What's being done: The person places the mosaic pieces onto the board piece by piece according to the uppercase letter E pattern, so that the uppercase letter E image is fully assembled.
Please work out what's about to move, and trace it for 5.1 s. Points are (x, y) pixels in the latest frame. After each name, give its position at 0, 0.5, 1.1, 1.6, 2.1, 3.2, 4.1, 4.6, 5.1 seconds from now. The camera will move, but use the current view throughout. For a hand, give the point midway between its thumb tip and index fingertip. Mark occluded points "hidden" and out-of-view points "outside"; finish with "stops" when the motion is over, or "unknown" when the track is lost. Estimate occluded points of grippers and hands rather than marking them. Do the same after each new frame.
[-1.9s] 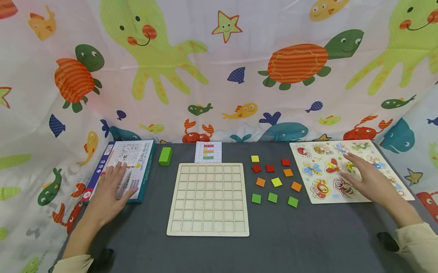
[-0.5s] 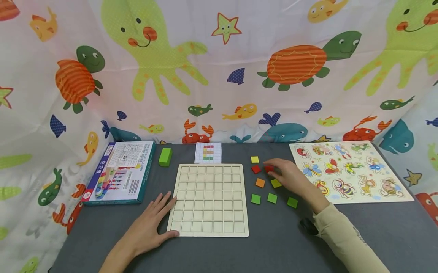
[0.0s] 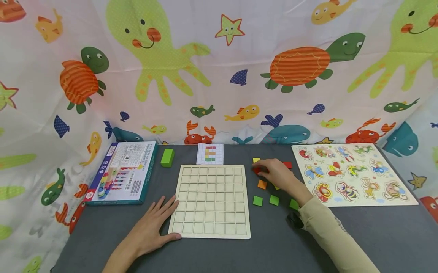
red square tile: (257, 170) (259, 172) (246, 171) (214, 177) (203, 178) stops
red square tile: (271, 171) (271, 171) (271, 171) (271, 171) (271, 171) (271, 171) (272, 172) (256, 175) (226, 178)
right hand: (256, 170) (256, 171) (243, 167) (212, 172) (200, 172) (257, 155) (270, 170) (255, 170) (225, 174)

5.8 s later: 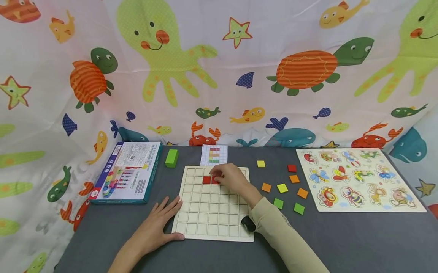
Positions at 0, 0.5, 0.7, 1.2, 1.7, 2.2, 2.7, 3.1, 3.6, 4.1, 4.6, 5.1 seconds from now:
red square tile: (292, 168) (292, 168) (292, 168) (292, 168) (290, 167) (275, 170) (245, 175) (227, 181) stops
right hand: (214, 177) (226, 172) (244, 168) (290, 162) (288, 165) (275, 164) (243, 171) (226, 176) (222, 176) (224, 176) (257, 163) (260, 163)

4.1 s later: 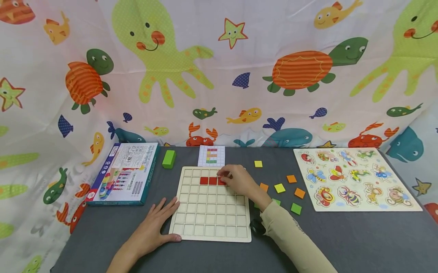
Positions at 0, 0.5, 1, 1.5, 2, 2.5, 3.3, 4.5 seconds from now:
yellow square tile: (258, 164) (258, 164) (258, 166) (254, 169) (230, 177) (207, 187) (203, 190) (203, 189)
right hand: (221, 177) (254, 163) (258, 164) (253, 165) (231, 174) (207, 183) (204, 185) (259, 184)

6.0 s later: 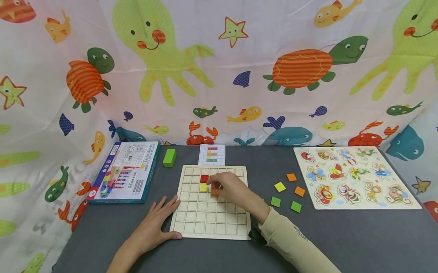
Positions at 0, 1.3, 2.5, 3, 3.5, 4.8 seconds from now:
orange square tile: (214, 193) (203, 197) stops
orange square tile: (292, 177) (292, 177) (292, 177) (292, 177) (287, 179) (212, 197)
right hand: (212, 188) (200, 191) (280, 172) (288, 175) (285, 172) (209, 191)

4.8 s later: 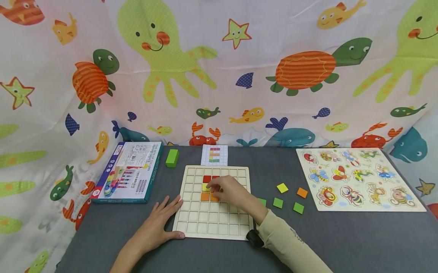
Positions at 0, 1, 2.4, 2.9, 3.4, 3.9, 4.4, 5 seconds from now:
orange square tile: (302, 193) hidden (276, 187) (241, 193) (225, 197) stops
right hand: (212, 191) (266, 177) (274, 181) (238, 188) (222, 193) (221, 193) (245, 186) (276, 186)

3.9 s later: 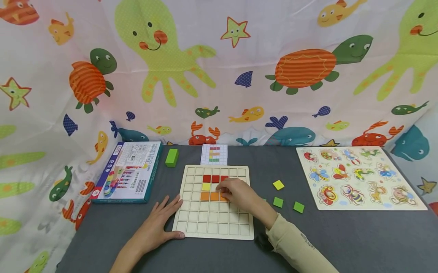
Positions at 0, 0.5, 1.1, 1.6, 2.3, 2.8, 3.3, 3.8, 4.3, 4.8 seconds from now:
yellow square tile: (279, 185) (279, 185) (281, 186) (274, 188) (226, 199) (205, 204) stops
right hand: (220, 193) (245, 186) (276, 185) (269, 181) (222, 193) (202, 199) (201, 202) (206, 198) (246, 191) (261, 200)

